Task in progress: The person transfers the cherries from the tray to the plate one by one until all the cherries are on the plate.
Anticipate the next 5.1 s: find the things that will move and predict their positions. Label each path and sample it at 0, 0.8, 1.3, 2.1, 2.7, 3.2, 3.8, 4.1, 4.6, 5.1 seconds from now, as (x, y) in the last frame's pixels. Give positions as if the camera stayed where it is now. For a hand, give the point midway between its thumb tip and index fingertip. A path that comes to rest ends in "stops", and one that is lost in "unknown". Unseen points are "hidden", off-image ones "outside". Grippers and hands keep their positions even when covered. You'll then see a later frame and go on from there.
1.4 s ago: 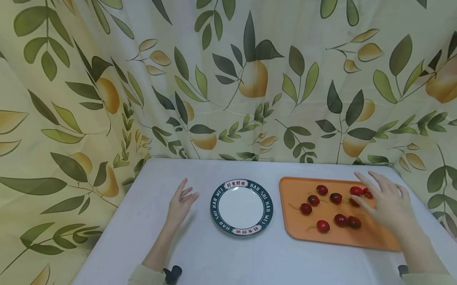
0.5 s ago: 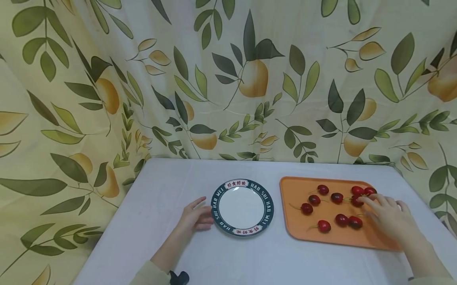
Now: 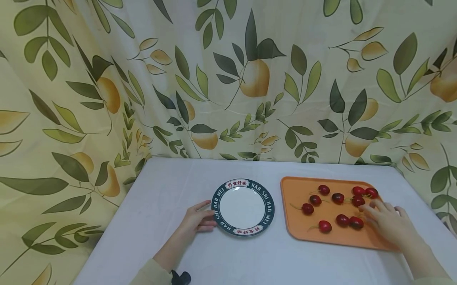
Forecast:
red cherry: (356, 223) (356, 223) (354, 220) (337, 198) (307, 189) (283, 185) (259, 184) (249, 184) (238, 188) (233, 193)
right hand: (368, 216) (371, 218) (371, 215) (353, 192) (322, 184) (297, 180) (272, 178) (262, 179) (249, 182) (247, 186)

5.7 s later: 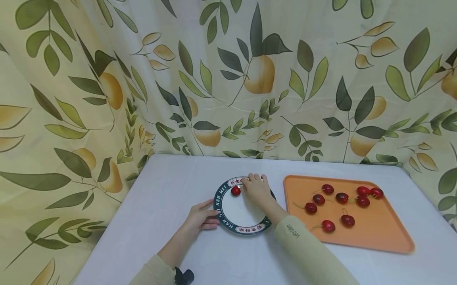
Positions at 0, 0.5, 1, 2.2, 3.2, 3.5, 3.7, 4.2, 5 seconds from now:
red cherry: (348, 221) (348, 221) (348, 221) (348, 221) (348, 221) (348, 221) (348, 221) (346, 220) (331, 205)
right hand: (251, 184) (254, 182) (268, 180) (317, 192) (351, 207) (355, 212) (357, 213) (360, 214) (346, 206)

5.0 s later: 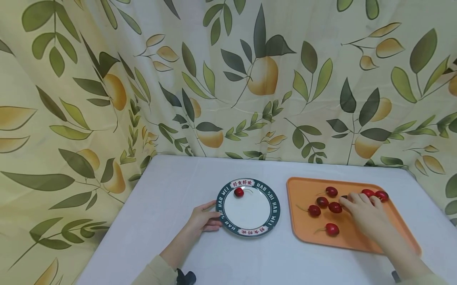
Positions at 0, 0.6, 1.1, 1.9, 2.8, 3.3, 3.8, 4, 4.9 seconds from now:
red cherry: (335, 207) (308, 193) (280, 187) (256, 182) (250, 185) stops
right hand: (350, 209) (325, 196) (295, 188) (268, 182) (261, 184) (261, 186) (269, 184) (275, 184) (324, 187)

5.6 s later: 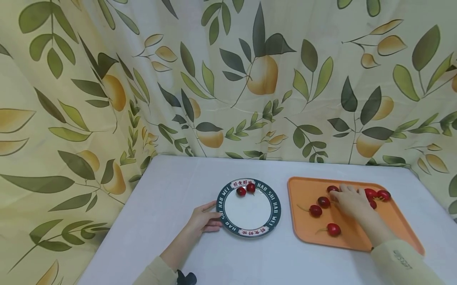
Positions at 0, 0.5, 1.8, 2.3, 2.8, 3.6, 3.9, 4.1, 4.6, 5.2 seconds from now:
red cherry: (324, 202) (322, 201) (255, 190) (250, 196) stops
right hand: (338, 201) (337, 199) (272, 189) (266, 194) (273, 191) (319, 192) (338, 196) (352, 197) (366, 201) (367, 202)

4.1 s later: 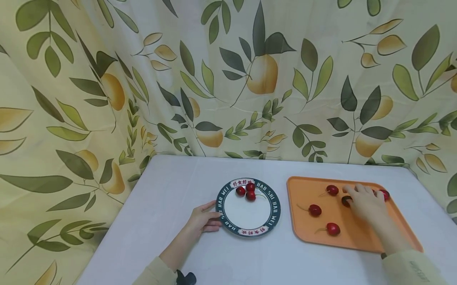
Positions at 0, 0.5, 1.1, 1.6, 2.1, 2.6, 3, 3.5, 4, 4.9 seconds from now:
dark red cherry: (346, 201) (346, 201) (348, 200) (345, 194) (320, 179) (273, 178) (247, 186) (234, 196) (231, 200) (233, 200)
right hand: (352, 196) (365, 201) (366, 201) (359, 197) (334, 183) (287, 180) (262, 188) (248, 196) (246, 197) (275, 187)

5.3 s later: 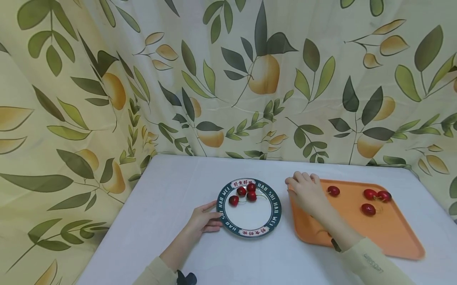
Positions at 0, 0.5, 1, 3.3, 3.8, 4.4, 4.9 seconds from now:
red cherry: (368, 209) (368, 209) hidden (368, 209) (353, 199) (311, 185) (281, 187)
right hand: (295, 188) (318, 191) (343, 195) (385, 217) (371, 206) (329, 192) (298, 192)

